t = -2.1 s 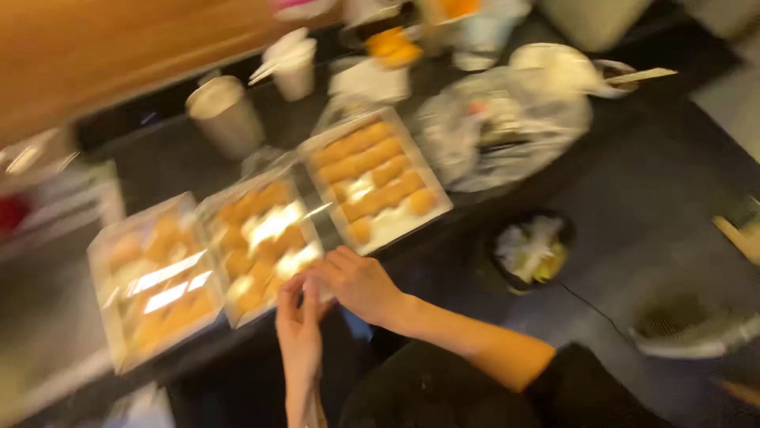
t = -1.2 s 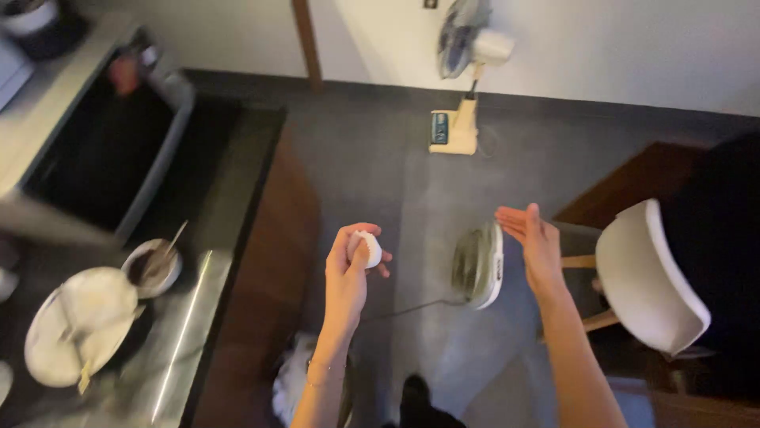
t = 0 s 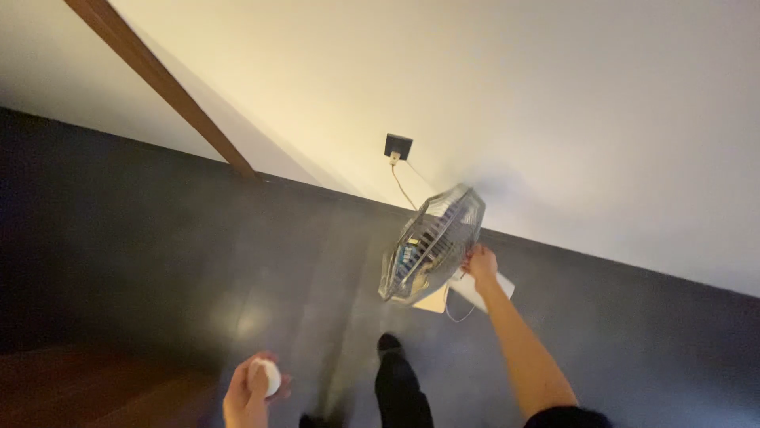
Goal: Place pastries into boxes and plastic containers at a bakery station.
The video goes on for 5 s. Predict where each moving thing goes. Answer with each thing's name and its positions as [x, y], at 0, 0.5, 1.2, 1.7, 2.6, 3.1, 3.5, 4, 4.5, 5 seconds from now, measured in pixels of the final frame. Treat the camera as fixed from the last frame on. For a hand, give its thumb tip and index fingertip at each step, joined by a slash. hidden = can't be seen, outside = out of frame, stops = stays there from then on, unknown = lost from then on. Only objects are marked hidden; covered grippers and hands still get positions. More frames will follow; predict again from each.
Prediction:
standing electric fan: [437, 250] [446, 272] [539, 316] [572, 312] hidden hidden hidden hidden hidden hidden
stack of white paper liners: [266, 377] [270, 392] outside outside hidden hidden hidden hidden hidden hidden
left hand: [262, 369]/[267, 359] [265, 386]/[268, 376] outside outside unknown
right hand: [476, 245]/[468, 254] [490, 242]/[487, 257] [568, 275]/[570, 277] [616, 264]/[620, 275] unknown

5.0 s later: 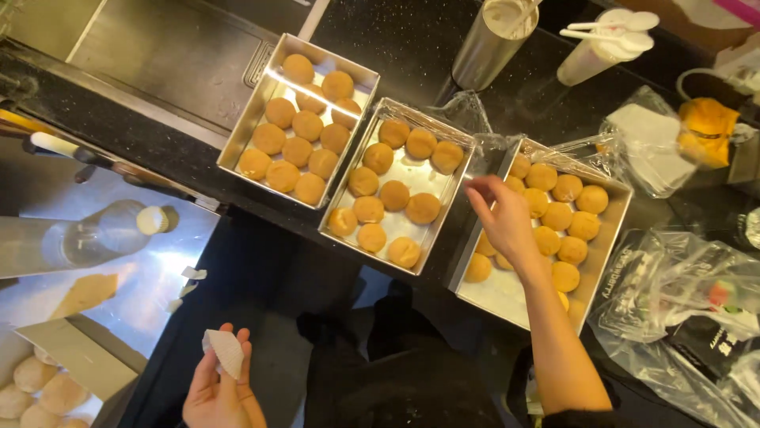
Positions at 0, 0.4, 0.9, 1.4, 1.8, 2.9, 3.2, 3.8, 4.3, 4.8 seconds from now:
white paper liner: [224, 351] [272, 329] [213, 306] [182, 299] [239, 283] [409, 291] [413, 309] [229, 393] outside hidden
round golden pastry: [404, 252] [404, 252] [394, 255] [398, 253] [405, 259] [439, 286] [435, 305] [241, 384] outside [21, 416]
left hand: [227, 355]/[219, 339] [270, 336]/[266, 318] [208, 309]/[210, 292] [177, 302]/[182, 285] [240, 285]/[245, 270] [423, 305]/[424, 255] [440, 318]/[425, 272] [256, 387]/[215, 351] outside [18, 422]/outside
right hand: [474, 189]/[475, 180] [428, 229]/[426, 216] [406, 259]/[393, 246] [410, 259]/[397, 239] [400, 236]/[401, 223] [422, 315]/[444, 259] [433, 336]/[440, 282] [266, 409]/[226, 367] outside [53, 411]/[8, 409]

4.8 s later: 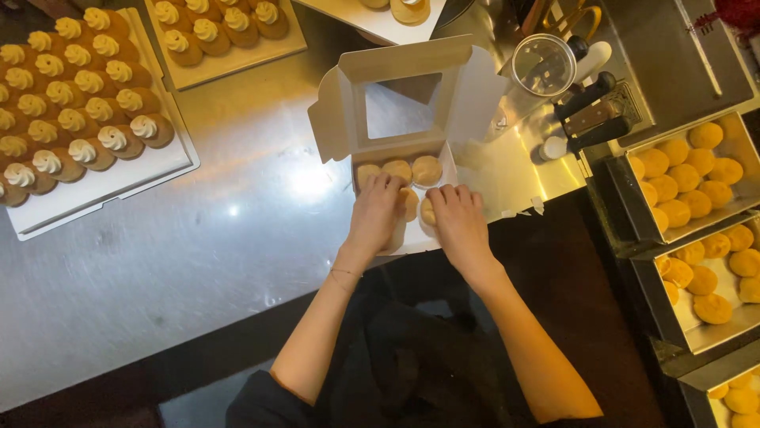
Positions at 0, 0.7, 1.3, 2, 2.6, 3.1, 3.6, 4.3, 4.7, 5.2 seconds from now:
stack of white paper liners: [553, 147] [553, 147] [553, 147] [513, 143] [492, 134] [492, 134] [558, 150] stops
white paper liner: hidden hidden hidden hidden hidden hidden [566, 147] [592, 253] [452, 261] [418, 272]
round golden pastry: outside outside outside outside outside outside outside [654, 263] [465, 250] [435, 267]
left hand: [401, 207]/[405, 185] [404, 201]/[408, 186] [492, 188]/[484, 190] [518, 140]/[502, 133] [489, 135]/[487, 125] [489, 126]/[494, 113] [568, 147]/[568, 137] [603, 246]/[596, 234] [439, 232]/[453, 230] [447, 271]/[432, 251]
right hand: [434, 223]/[427, 198] [432, 197]/[429, 186] [549, 249]/[555, 261] outside outside outside outside [636, 278]/[660, 237] [462, 271]/[474, 233] [434, 298]/[439, 244]

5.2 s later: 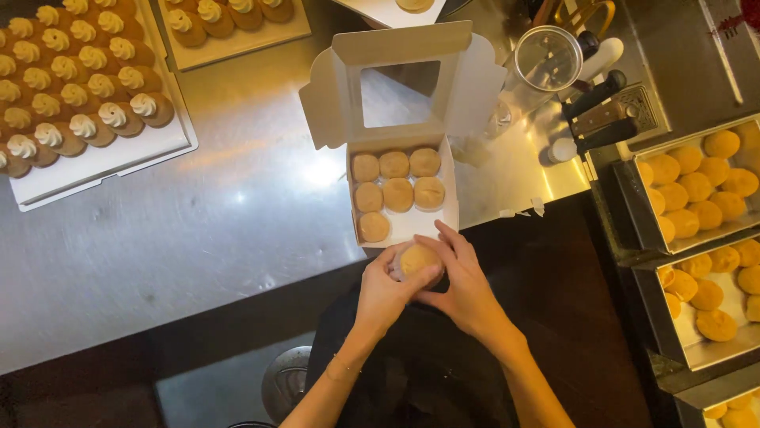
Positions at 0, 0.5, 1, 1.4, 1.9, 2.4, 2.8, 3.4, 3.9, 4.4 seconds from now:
white paper liner: [401, 266] [392, 217] [394, 232] [393, 229] hidden hidden hidden hidden hidden hidden
round golden pastry: [419, 262] [407, 215] [402, 222] [401, 222] [397, 216] [402, 221] stops
left hand: [431, 267]/[418, 246] [422, 215]/[402, 198] [351, 196]/[343, 183] [356, 211]/[349, 204] [385, 213]/[384, 195] [399, 223]/[401, 216] [366, 191]/[368, 182] [382, 196]/[379, 186] [379, 202]/[374, 192] [425, 195]/[432, 182]
right hand: [416, 293]/[423, 239] [414, 240]/[412, 200] [397, 236]/[407, 204] [399, 230]/[415, 210] [399, 222]/[411, 218] [417, 211]/[422, 213] [458, 200]/[458, 202] [422, 208]/[422, 178] [430, 191]/[428, 180] [487, 205]/[488, 203]

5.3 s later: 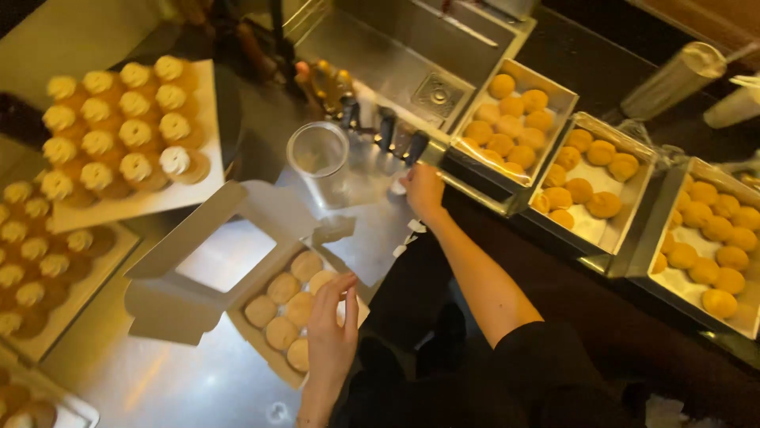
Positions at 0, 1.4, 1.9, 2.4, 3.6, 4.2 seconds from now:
stack of white paper liners: [400, 185] [385, 196] [372, 215] [371, 223] [365, 216] [364, 216]
left hand: [353, 292]/[351, 276] [385, 199]/[382, 193] [383, 215]/[377, 202] [369, 216]/[362, 216] [358, 215]/[357, 200] [370, 205]/[369, 204]
right hand: [400, 181]/[409, 181] [386, 202]/[394, 197] [374, 225]/[377, 217] [384, 226]/[383, 219] [370, 215]/[370, 208] [565, 178]/[579, 158]

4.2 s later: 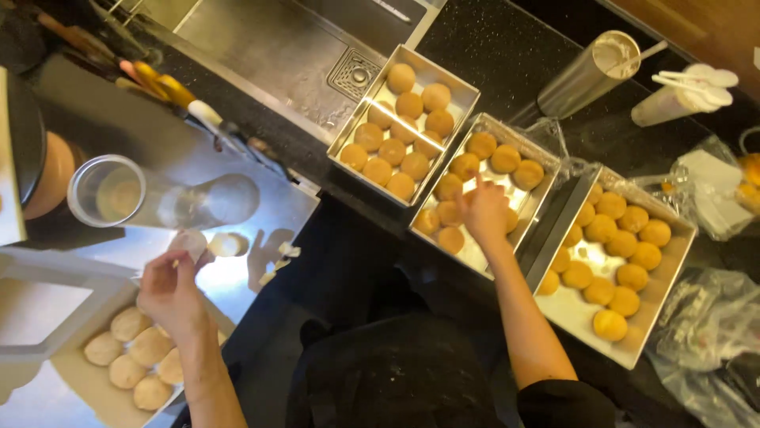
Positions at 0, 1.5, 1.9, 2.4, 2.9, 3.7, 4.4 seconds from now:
white paper liner: [188, 247] [102, 418] outside outside [137, 377] hidden hidden
round golden pastry: [449, 187] [107, 417] outside [136, 424] [142, 368] hidden hidden
left hand: [187, 251]/[184, 251] [125, 427]/[103, 399] outside/[107, 420] [149, 426]/[115, 391] [119, 374]/[112, 357] [175, 375]/[150, 341] [167, 372]/[146, 351]
right hand: [455, 193]/[471, 171] outside/[93, 388] outside/[95, 427] outside [155, 370]/[117, 361] [198, 340]/[184, 332] [198, 351]/[190, 341]

